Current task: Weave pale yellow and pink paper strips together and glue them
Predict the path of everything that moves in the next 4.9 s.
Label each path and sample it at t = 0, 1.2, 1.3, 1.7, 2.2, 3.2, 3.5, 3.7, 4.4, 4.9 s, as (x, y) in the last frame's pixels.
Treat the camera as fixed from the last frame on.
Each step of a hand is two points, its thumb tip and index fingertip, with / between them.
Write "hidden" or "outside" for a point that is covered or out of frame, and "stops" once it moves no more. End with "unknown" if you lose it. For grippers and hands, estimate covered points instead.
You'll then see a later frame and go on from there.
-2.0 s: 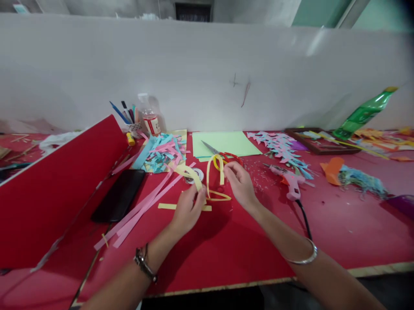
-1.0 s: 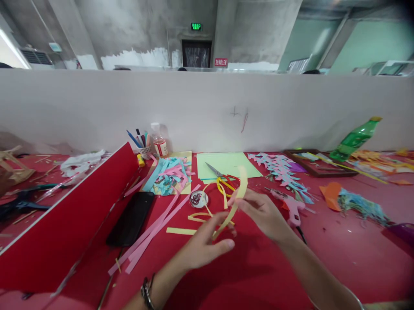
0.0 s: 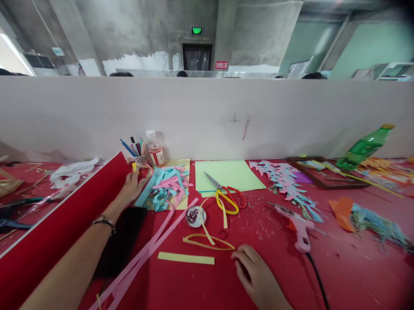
pale yellow paper strip: (213, 202) (215, 226) (215, 243) (208, 208) (204, 200) (213, 211) (210, 211) (207, 205) stops
folded pale yellow paper strip: (208, 242) (208, 242) (197, 248) (214, 256) stops
right hand: (241, 262)/(231, 260) (210, 233)/(207, 233) (207, 243)/(203, 242) (218, 219)/(216, 198) (203, 211)/(198, 192) (225, 207)/(229, 207) (214, 212)/(210, 202) (215, 211)/(219, 218) (216, 206)/(225, 218) (215, 209)/(219, 214)

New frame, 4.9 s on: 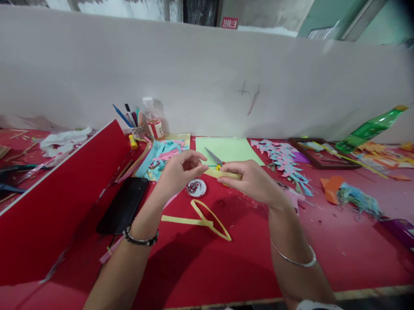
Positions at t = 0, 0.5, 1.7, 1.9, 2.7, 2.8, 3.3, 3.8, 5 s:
pale yellow paper strip: (214, 173) (214, 171) (212, 167) (213, 166) (213, 157) (213, 156) (212, 151) (213, 153) (206, 240)
left hand: (209, 166)/(205, 165) (208, 165)/(203, 173) (200, 162)/(198, 169) (198, 162)/(196, 169) (187, 156)/(187, 164) (186, 156)/(186, 162) (183, 152)/(185, 158) (170, 157)/(171, 165) (158, 208)/(154, 206)
right hand: (219, 178)/(222, 183) (219, 174)/(225, 183) (221, 175)/(223, 180) (225, 175)/(234, 184) (240, 158)/(241, 166) (242, 155)/(243, 162) (245, 148)/(242, 156) (259, 153)/(259, 167) (226, 231)/(224, 218)

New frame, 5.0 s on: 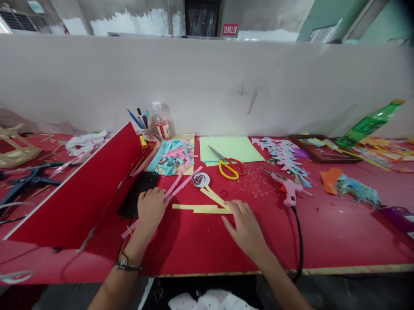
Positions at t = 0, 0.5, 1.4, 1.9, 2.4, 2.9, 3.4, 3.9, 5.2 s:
pink paper strip: (166, 197) (186, 182) (211, 217) (207, 219) (207, 219) (208, 218) (201, 217) (200, 217) (206, 215)
left hand: (168, 196)/(164, 195) (181, 196)/(184, 198) (203, 226)/(202, 217) (209, 222)/(208, 221) (203, 223)/(207, 222) (196, 219)/(199, 222) (189, 217)/(195, 216) (197, 220)/(202, 223) (193, 210)/(193, 214)
right hand: (228, 215)/(226, 204) (211, 213)/(204, 195) (208, 209)/(197, 213) (210, 208)/(202, 212) (218, 223)/(221, 224) (216, 229)/(215, 224) (214, 221)/(218, 234) (202, 216)/(208, 229) (210, 223)/(207, 218)

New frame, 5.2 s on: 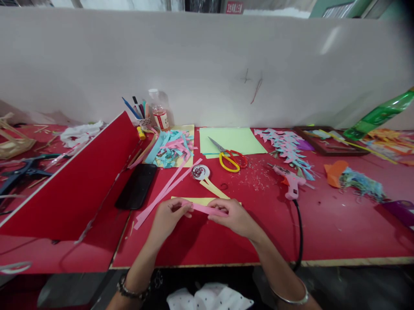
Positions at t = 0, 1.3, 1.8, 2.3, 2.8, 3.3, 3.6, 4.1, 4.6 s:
pale yellow paper strip: (236, 205) (236, 205) (236, 205) (227, 198) (221, 194) (230, 191) (233, 193) stops
folded pale yellow paper strip: (215, 189) (215, 189) (215, 189) (215, 189) (218, 190) (227, 187) (231, 189) stops
flat pale yellow paper strip: (196, 200) (196, 200) (196, 200) (196, 200) (196, 200) (207, 191) stops
pink paper strip: (204, 208) (204, 199) (205, 198) (210, 202) (203, 204) (216, 196) (224, 197) stops
pink paper strip: (164, 190) (164, 190) (164, 190) (164, 190) (168, 186) (168, 189) (185, 184) (205, 207) (212, 213)
left hand: (191, 203)/(191, 207) (182, 198)/(184, 202) (181, 197)/(182, 201) (175, 199)/(175, 194) (159, 196)/(159, 192) (163, 196)/(165, 194) (180, 199)/(183, 199) (198, 218)/(201, 220) (199, 217)/(201, 221)
right hand: (209, 216)/(206, 211) (227, 198)/(225, 204) (230, 195)/(231, 208) (231, 199)/(236, 210) (210, 218)/(202, 205) (224, 209)/(217, 196) (212, 209)/(213, 182) (204, 222)/(209, 219) (217, 211)/(217, 213)

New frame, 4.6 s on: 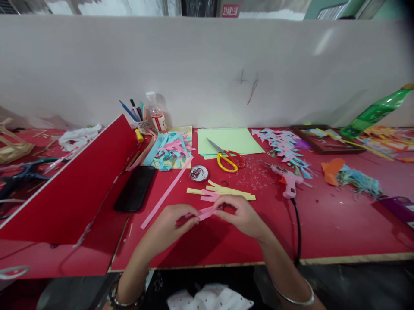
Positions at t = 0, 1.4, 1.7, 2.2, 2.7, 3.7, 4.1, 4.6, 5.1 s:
pink paper strip: (206, 213) (205, 209) (208, 210) (209, 211) (204, 211) (202, 206) (203, 203) (202, 202) (213, 195)
left hand: (196, 217)/(199, 222) (199, 217)/(200, 208) (199, 213)/(198, 221) (202, 214)/(200, 218) (199, 211)/(198, 218) (186, 203)/(186, 215) (178, 202)/(177, 212) (175, 201)/(174, 211) (162, 206)/(158, 195)
right hand: (214, 211)/(215, 213) (213, 210)/(211, 215) (209, 214)/(207, 215) (206, 212)/(208, 222) (206, 210)/(207, 220) (214, 210)/(214, 216) (226, 203)/(229, 211) (226, 203)/(230, 213) (235, 197)/(234, 205)

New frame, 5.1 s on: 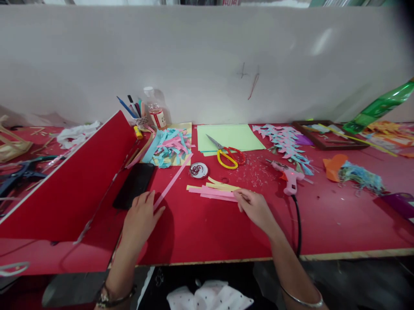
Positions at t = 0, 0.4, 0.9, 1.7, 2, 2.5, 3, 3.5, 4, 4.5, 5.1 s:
pink paper strip: (166, 190) (183, 191) (182, 197) (178, 175) (190, 153) (202, 203) (211, 203) (229, 196) (232, 197) (225, 204) (219, 198)
small white dish of beads: (199, 171) (199, 171) (199, 171) (191, 177) stops
small light blue paper scrap: hidden hidden hidden hidden (165, 163) (174, 182) (182, 200) (168, 193) (154, 187) hidden hidden
left hand: (161, 204)/(157, 193) (175, 221)/(179, 209) (177, 225)/(183, 219) (173, 210)/(178, 203) (175, 206)/(179, 199) (205, 207)/(200, 204) (201, 210)/(199, 218) (166, 195)/(167, 201) (149, 181)/(151, 162) (159, 123)/(169, 117) (212, 198)/(203, 210)
right hand: (234, 193)/(234, 202) (220, 197)/(215, 195) (180, 204)/(180, 177) (193, 169)/(185, 167) (206, 150)/(195, 147) (208, 196)/(199, 201) (224, 191)/(220, 195) (250, 184)/(247, 186) (253, 186)/(249, 187) (244, 192)/(240, 195) (223, 190)/(218, 191)

